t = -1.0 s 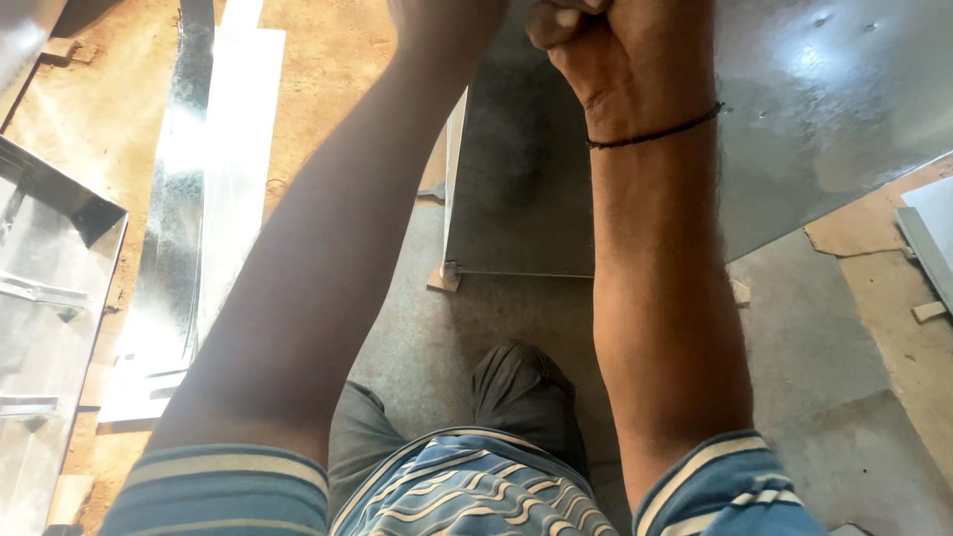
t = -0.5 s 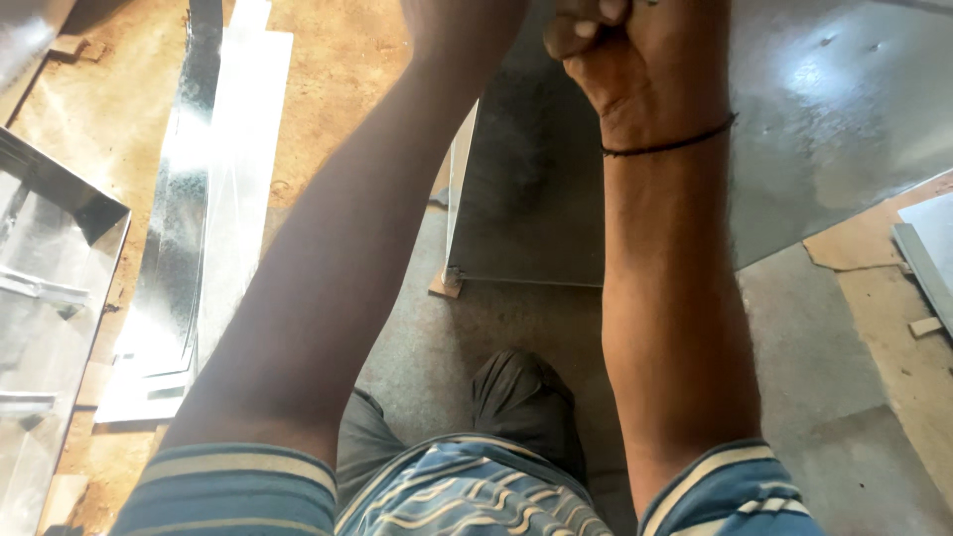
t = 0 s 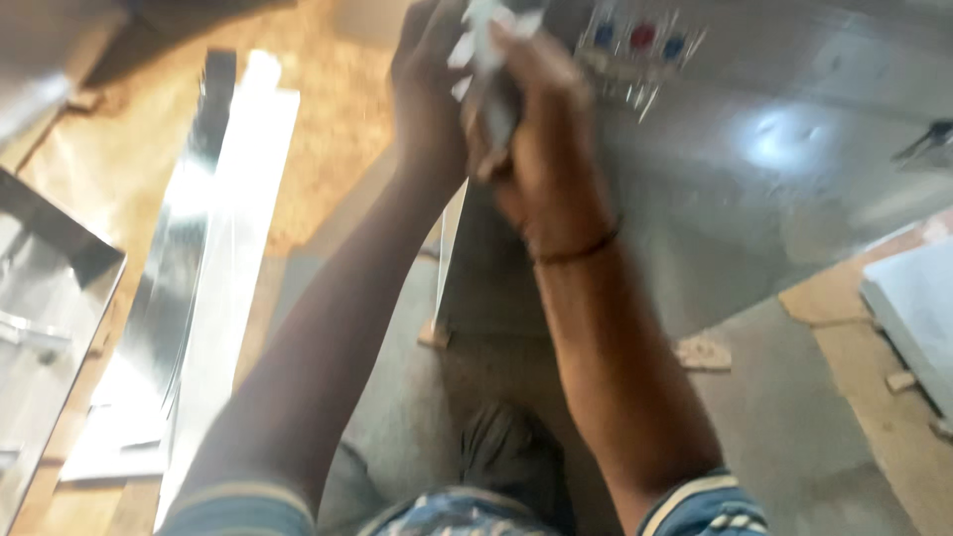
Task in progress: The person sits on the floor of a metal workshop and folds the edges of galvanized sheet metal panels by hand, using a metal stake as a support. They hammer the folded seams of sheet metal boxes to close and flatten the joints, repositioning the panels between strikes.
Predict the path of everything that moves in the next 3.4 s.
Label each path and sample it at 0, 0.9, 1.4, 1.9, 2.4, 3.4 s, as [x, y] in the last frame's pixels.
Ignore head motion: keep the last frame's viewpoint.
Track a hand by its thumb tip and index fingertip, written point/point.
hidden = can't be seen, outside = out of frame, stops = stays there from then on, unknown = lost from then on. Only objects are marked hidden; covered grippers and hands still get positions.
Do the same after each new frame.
small shiny metal piece: [496, 67] outside stops
left hand: [459, 39]/[470, 14] [513, 4]/outside [547, 21]/[507, 3] unknown
right hand: [520, 38]/[491, 74] [532, 27]/[587, 42] [532, 31]/[581, 45] [533, 34]/[580, 43] [529, 33]/[581, 46] [536, 14]/[586, 43]

